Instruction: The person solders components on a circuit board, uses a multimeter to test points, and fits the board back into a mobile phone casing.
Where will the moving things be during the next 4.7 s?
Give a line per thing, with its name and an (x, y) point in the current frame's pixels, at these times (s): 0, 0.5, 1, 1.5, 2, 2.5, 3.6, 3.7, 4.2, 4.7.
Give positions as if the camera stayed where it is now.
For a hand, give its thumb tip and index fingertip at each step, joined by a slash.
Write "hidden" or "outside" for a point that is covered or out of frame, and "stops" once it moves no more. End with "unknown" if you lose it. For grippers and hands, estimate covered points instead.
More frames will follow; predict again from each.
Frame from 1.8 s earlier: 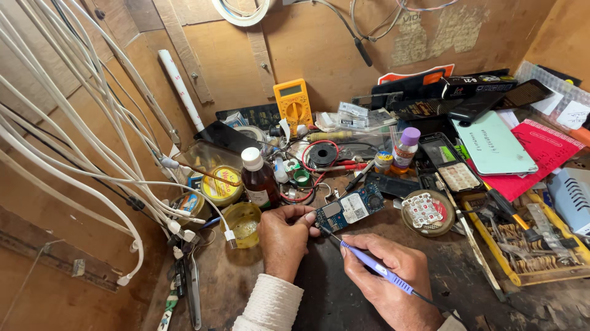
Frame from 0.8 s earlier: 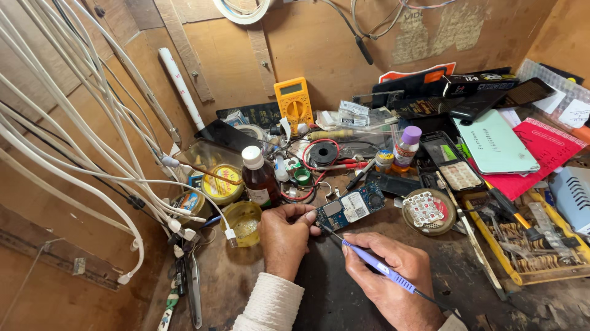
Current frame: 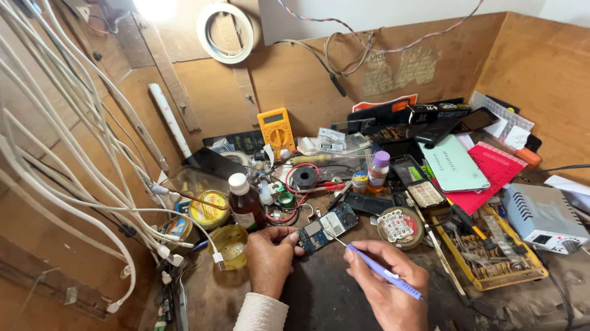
purple soldering iron: (380, 268) (458, 267) (476, 276) (552, 271) outside outside hidden hidden hidden hidden
left hand: (295, 232)/(293, 231) (294, 232)/(294, 229) (267, 226)/(275, 225) (411, 277)/(388, 223) outside outside/(583, 216) (366, 270)/(343, 240) (353, 274)/(327, 243) (272, 302)/(255, 284) outside
right hand: (352, 255)/(353, 243) (426, 248)/(427, 239) (442, 254)/(446, 253) (523, 253)/(530, 247) outside outside (369, 265)/(361, 229) (356, 271)/(345, 234) (319, 272)/(321, 232) (294, 269)/(302, 210)

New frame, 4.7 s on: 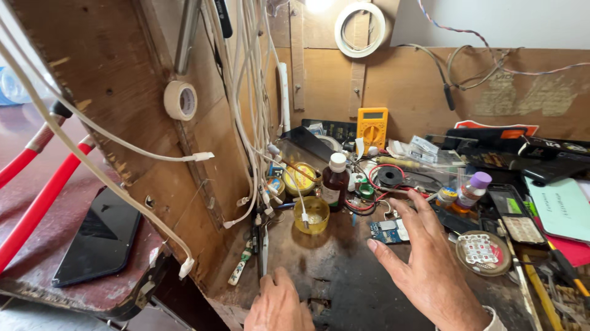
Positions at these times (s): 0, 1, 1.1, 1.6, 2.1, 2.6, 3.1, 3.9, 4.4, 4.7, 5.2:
blue phone circuit board: (391, 232) (391, 232) (391, 232) (391, 232) (413, 228) (411, 210) (405, 197) stops
white charging cable: hidden hidden (364, 257) (446, 280) (430, 302) (436, 299) (439, 294) (435, 294) stops
left hand: (303, 310)/(281, 286) (322, 289)/(311, 264) (361, 279)/(350, 252) (401, 218)/(397, 204) (400, 237)/(389, 213) (410, 213)/(399, 213) (416, 208)/(412, 207) (419, 210)/(412, 209) (421, 211)/(415, 207) stops
right hand: (373, 246)/(393, 200) (367, 271)/(353, 265) (374, 264)/(357, 262) (462, 206)/(456, 201) (446, 235)/(445, 233) (440, 235)/(439, 231) (432, 234)/(430, 228) (434, 232)/(431, 229) (438, 228)/(423, 236) stops

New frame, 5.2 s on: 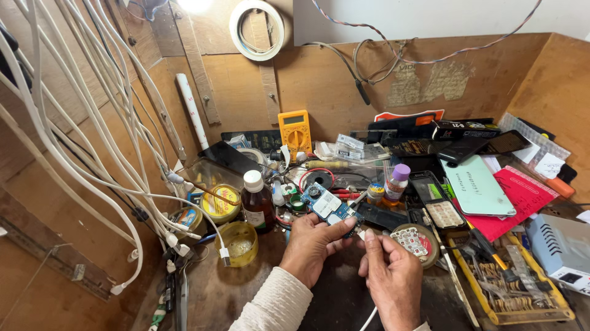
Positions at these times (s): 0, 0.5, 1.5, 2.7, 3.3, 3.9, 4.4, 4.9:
white charging cable: (371, 317) (369, 317) (364, 324) (365, 328) (365, 330) (364, 328) (358, 318) (358, 325)
left hand: (350, 221)/(342, 215) (350, 224)/(342, 220) (347, 227)/(343, 225) (352, 233)/(343, 229) (351, 233)/(345, 230) (351, 234)/(344, 227) (339, 223)/(339, 212) (352, 217)/(354, 209)
right hand: (367, 234)/(356, 247) (363, 236)/(357, 249) (358, 237)/(357, 238) (356, 247)/(357, 243) (355, 247)/(357, 243) (354, 246)/(359, 243) (358, 240)/(351, 250) (353, 248)/(358, 241)

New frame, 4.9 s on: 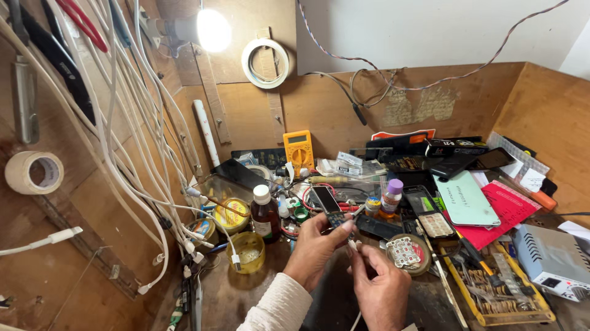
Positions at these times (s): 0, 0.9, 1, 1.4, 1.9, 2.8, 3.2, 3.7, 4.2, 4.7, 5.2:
blue phone circuit board: (332, 211) (330, 217) (331, 217) (332, 217) (331, 216) (340, 259) stops
white charging cable: (357, 320) (362, 312) (362, 311) (359, 311) (357, 308) (347, 312) (337, 303) (337, 303) (337, 303) hidden hidden
left hand: (350, 223)/(352, 216) (326, 215)/(345, 216) (322, 216)/(344, 218) (324, 216)/(345, 216) (322, 214)/(343, 217) (334, 271)/(330, 259) (329, 211)/(323, 214) (301, 164)/(298, 164) (310, 163)/(306, 160) (299, 150)/(293, 148) (305, 147)/(305, 148)
right hand: (352, 252)/(356, 245) (346, 255)/(349, 251) (345, 255)/(348, 251) (344, 256)/(347, 252) (347, 251)/(346, 248) (374, 238)/(364, 263) (365, 237)/(360, 263) (355, 241)/(349, 257) (369, 243)/(370, 225) (375, 250)/(366, 236) (366, 247)/(355, 240)

